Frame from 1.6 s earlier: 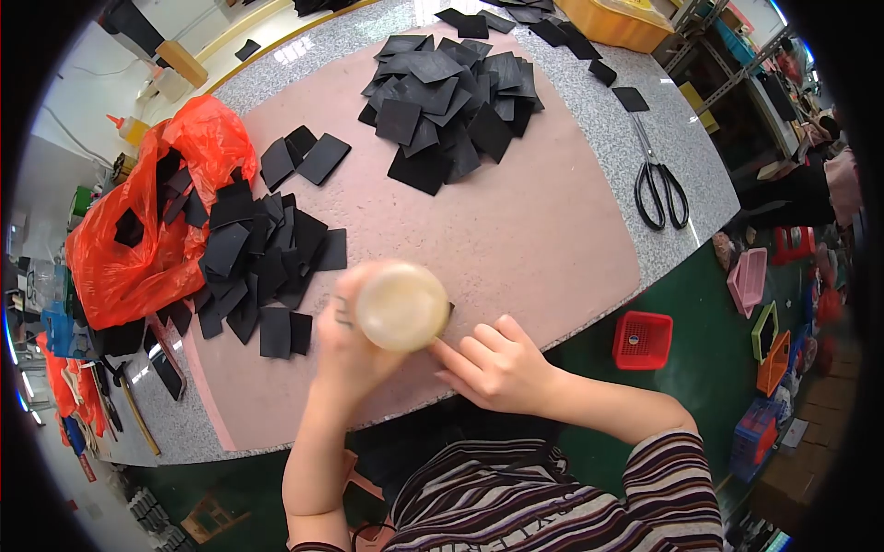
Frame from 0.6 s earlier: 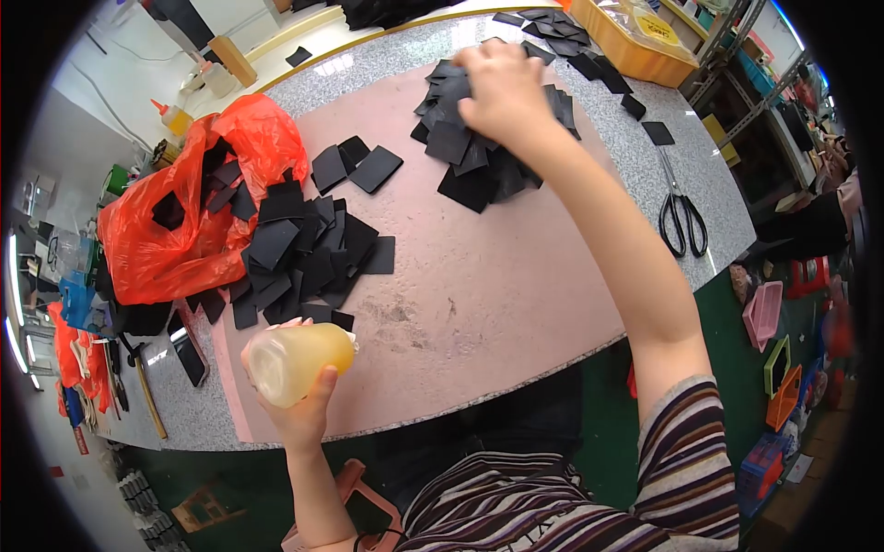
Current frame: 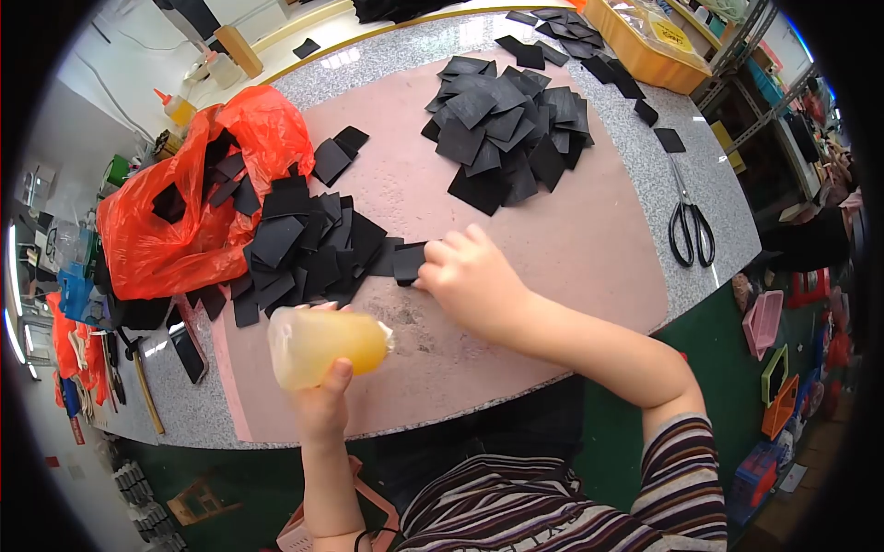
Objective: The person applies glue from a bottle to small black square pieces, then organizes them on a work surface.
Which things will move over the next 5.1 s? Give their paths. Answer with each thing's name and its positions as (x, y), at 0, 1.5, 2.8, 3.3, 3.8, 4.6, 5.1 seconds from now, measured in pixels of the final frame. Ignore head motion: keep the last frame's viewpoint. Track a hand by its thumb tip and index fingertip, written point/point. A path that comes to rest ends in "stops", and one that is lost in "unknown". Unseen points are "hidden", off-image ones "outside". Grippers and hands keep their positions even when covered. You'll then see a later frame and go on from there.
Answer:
bottle of yellow glue: (329, 346) (430, 324) (395, 312) (410, 325) (306, 351) (245, 300) (407, 317)
black square piece: (412, 261) (487, 328) hidden hidden hidden hidden hidden
black square piece: hidden (435, 258) (468, 329) (467, 330) (450, 342) (509, 99) (509, 99)
left hand: (344, 361)/(302, 305) (445, 332)/(421, 286) (378, 313)/(401, 284) (451, 333)/(410, 287) (341, 355)/(268, 313) (215, 320)/(233, 279) (371, 317)/(407, 289)
right hand: (428, 287)/(438, 285) (504, 377)/(510, 362) (492, 359)/(488, 339) (497, 383)/(487, 358) (472, 331)/(468, 312) (360, 295)/(366, 289) (490, 337)/(491, 318)

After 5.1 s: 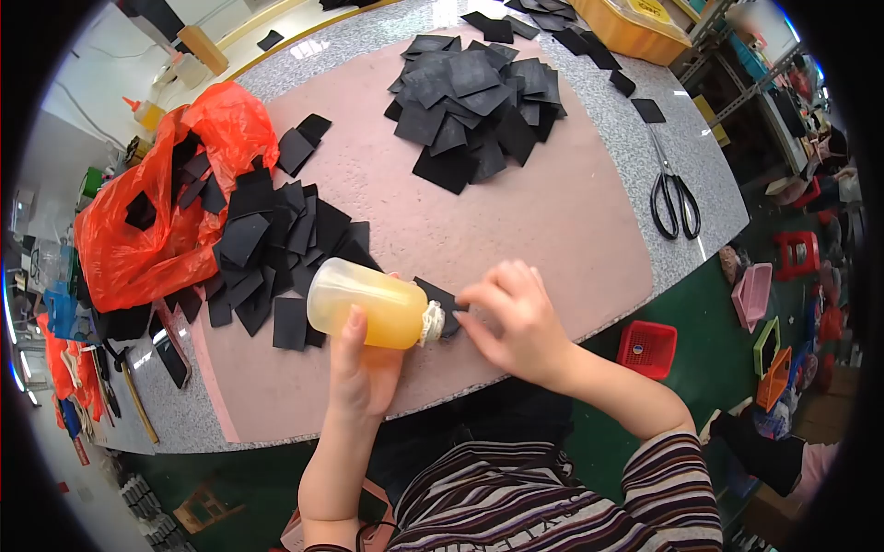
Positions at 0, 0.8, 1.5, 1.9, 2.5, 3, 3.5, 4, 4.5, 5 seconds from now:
bottle of yellow glue: (373, 305) (430, 351) (240, 356) (247, 356) (430, 322) (338, 292) (236, 366) (230, 376) (404, 302) (281, 304)
black square piece: (437, 304) (440, 300) (451, 158) (458, 70) (458, 70) (458, 70) hidden hidden hidden hidden
black square piece: (356, 258) (356, 258) (356, 258) (377, 274) (410, 290) (432, 301) (435, 204) (438, 115) stops
black square piece: hidden hidden hidden hidden hidden hidden hidden (358, 267) (385, 284) (411, 301)
left hand: (335, 309)/(372, 276) (450, 358)/(419, 301) (235, 369)/(204, 321) (239, 371)/(221, 315) (460, 328)/(422, 275) (371, 299)/(326, 262) (247, 367)/(200, 337) (236, 380)/(198, 342) (435, 320)/(396, 267) (306, 314)/(254, 261)
right hand: (462, 321)/(461, 301) (466, 369)/(461, 341) (432, 103)/(424, 57) (404, 283)/(388, 268) (468, 361)/(466, 333) (466, 347)/(467, 328) (421, 97)/(414, 58) (403, 310)/(382, 288) (450, 369)/(444, 335) (436, 330)/(437, 305)

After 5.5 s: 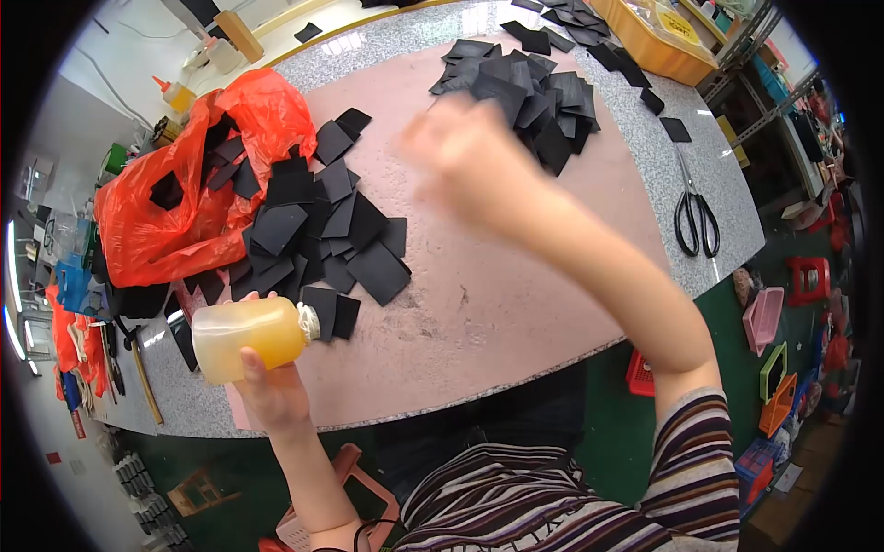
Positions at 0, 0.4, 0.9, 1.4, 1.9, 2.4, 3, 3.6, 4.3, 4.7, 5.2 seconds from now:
bottle of yellow glue: (253, 338) (325, 298) (398, 304) (484, 343) (287, 351) (289, 357) (429, 292) (426, 304) (301, 346) (282, 342) (408, 307)
black square piece: hidden (377, 253) (472, 315) (471, 300) (440, 240) (476, 127) stops
black square piece: (378, 272) (378, 272) (378, 272) (378, 272) (378, 272) (432, 290) (488, 308) (481, 309) (477, 46) hidden hidden
left hand: (234, 352)/(228, 301) (295, 305)/(320, 262) (427, 326)/(381, 259) (489, 351)/(465, 295) (315, 363)/(246, 311) (307, 371)/(246, 317) (431, 295)/(419, 257) (443, 315)/(413, 268) (331, 351)/(262, 313) (296, 345)/(247, 309) (453, 321)/(397, 263)
right hand: (425, 188)/(407, 157) (391, 234)/(367, 221) (495, 375)/(491, 343) (494, 370)/(489, 340) (475, 260)/(466, 239) (399, 279)/(372, 265) (505, 367)/(505, 337) (505, 357)/(507, 338) (357, 230)/(358, 226) (500, 324)/(482, 311) (476, 379)/(474, 337)

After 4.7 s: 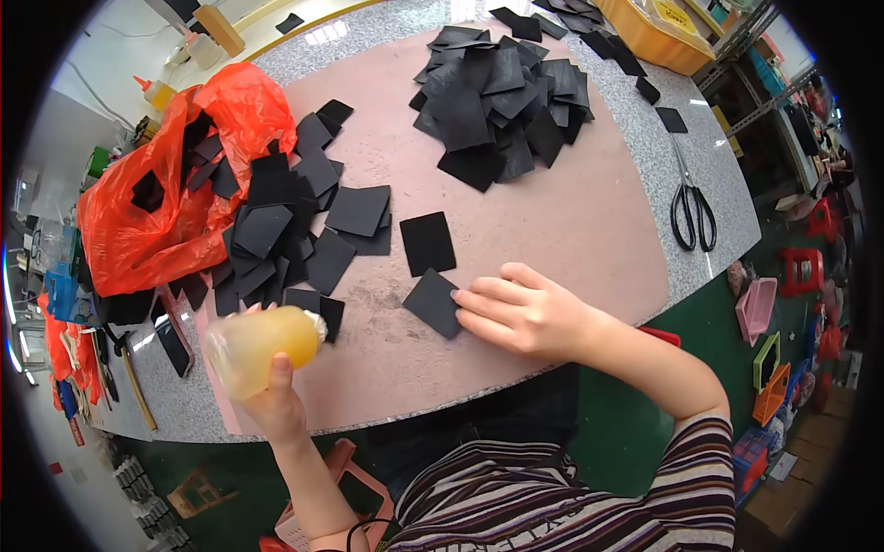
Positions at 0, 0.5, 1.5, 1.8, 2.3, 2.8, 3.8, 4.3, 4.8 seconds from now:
bottle of yellow glue: (265, 349) (393, 312) (272, 256) (284, 293) (380, 298) (519, 338) (289, 370) (282, 231) (402, 281)
black square piece: (435, 302) (446, 297) (478, 126) (517, 101) (517, 101) (517, 101) hidden hidden hidden
black square piece: (428, 243) (428, 243) (428, 243) (429, 233) (479, 319) hidden hidden (468, 86) (468, 86)
black square piece: (358, 210) (358, 210) (358, 210) (358, 210) (358, 210) (358, 210) (358, 210) (356, 201) (470, 300)
left hand: (279, 354)/(228, 315) (440, 325)/(380, 265) (224, 265)/(272, 221) (242, 299)/(283, 259) (337, 304)/(384, 261) (518, 345)/(497, 283) (329, 377)/(249, 326) (241, 245)/(276, 205) (378, 276)/(406, 252)
right hand: (491, 324)/(471, 311) (466, 381)/(464, 339) (519, 151)/(512, 123) (439, 277)/(409, 252) (515, 316)/(515, 311) (509, 380)/(510, 347) (431, 122)/(414, 84) (375, 190)/(382, 188) (477, 361)/(482, 332)

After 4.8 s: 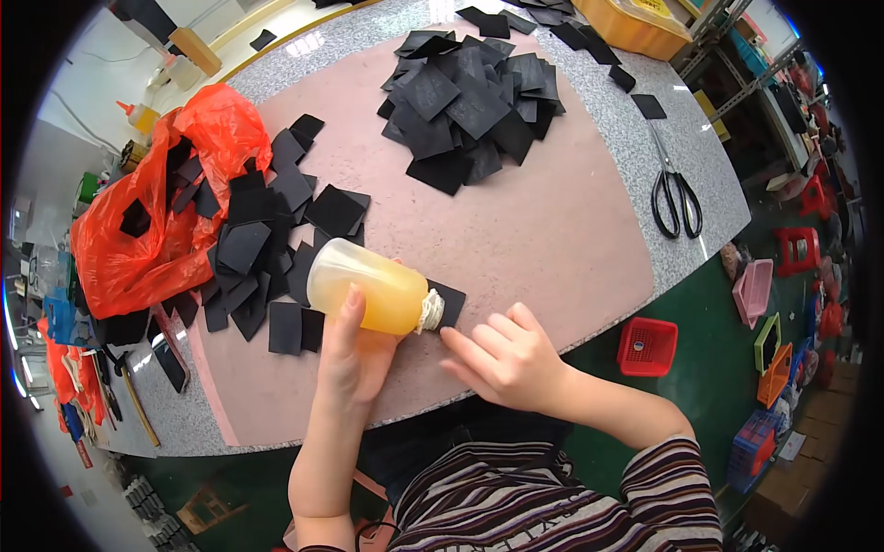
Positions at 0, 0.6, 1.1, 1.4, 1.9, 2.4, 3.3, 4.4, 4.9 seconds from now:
bottle of yellow glue: (373, 290) (427, 344) (263, 351) (268, 347) (263, 243) (398, 299) (275, 357) (396, 297) (426, 327)
black square piece: (445, 304) (437, 292) (387, 242) (433, 83) (433, 83) (433, 83) (433, 83) hidden hidden
black square piece: (333, 211) (333, 211) (333, 211) (354, 219) (397, 237) (460, 304) (405, 242) (444, 97) (444, 97)
black square piece: hidden hidden hidden hidden (336, 199) (336, 199) (336, 199) (458, 301) (442, 289)
left hand: (347, 286)/(377, 261) (445, 348)/(417, 292) (306, 347)/(228, 309) (294, 351)/(236, 315) (232, 249)/(263, 216) (422, 316)/(394, 262) (317, 356)/(240, 316) (418, 314)/(386, 253) (432, 336)/(419, 280)
right hand: (454, 364)/(457, 335) (463, 363)/(457, 340) (422, 237)/(415, 224) (348, 231)/(329, 212) (429, 222)/(420, 215) (470, 369)/(463, 340) (437, 243)/(427, 219) (460, 379)/(460, 340) (463, 370)/(457, 348)

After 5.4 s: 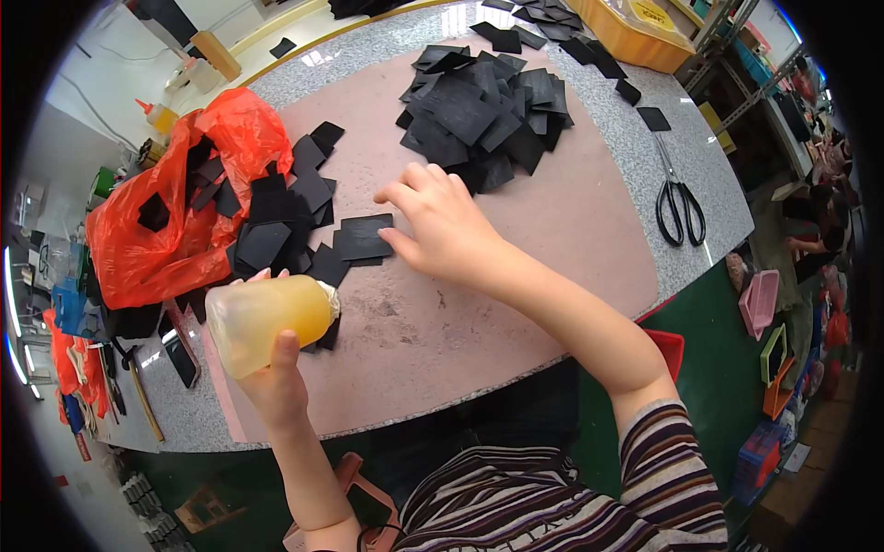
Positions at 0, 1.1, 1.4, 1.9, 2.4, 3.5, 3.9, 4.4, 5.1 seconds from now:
bottle of yellow glue: (272, 322) (268, 303) (374, 293) (395, 281) (283, 318) (261, 340) (329, 316) (418, 301) (233, 360)
black square piece: (358, 255) (418, 267) (446, 305) (441, 311) (431, 312) (450, 141) stops
black square piece: (327, 266) (327, 266) (327, 266) (327, 266) (327, 266) (315, 275) (427, 301) (463, 302) (412, 307)
left hand: (286, 330)/(231, 282) (239, 310)/(265, 275) (345, 290)/(378, 268) (418, 294)/(381, 251) (313, 322)/(259, 278) (241, 348)/(247, 317) (289, 318)/(330, 285) (442, 316)/(404, 273) (235, 367)/(202, 331)
right hand: (391, 232)/(386, 205) (445, 314)/(452, 304) (453, 361)/(453, 332) (465, 364)/(464, 343) (454, 303)/(459, 283) (356, 282)/(348, 274) (449, 346)/(453, 337) (463, 365)/(461, 335) (422, 303)/(417, 281)

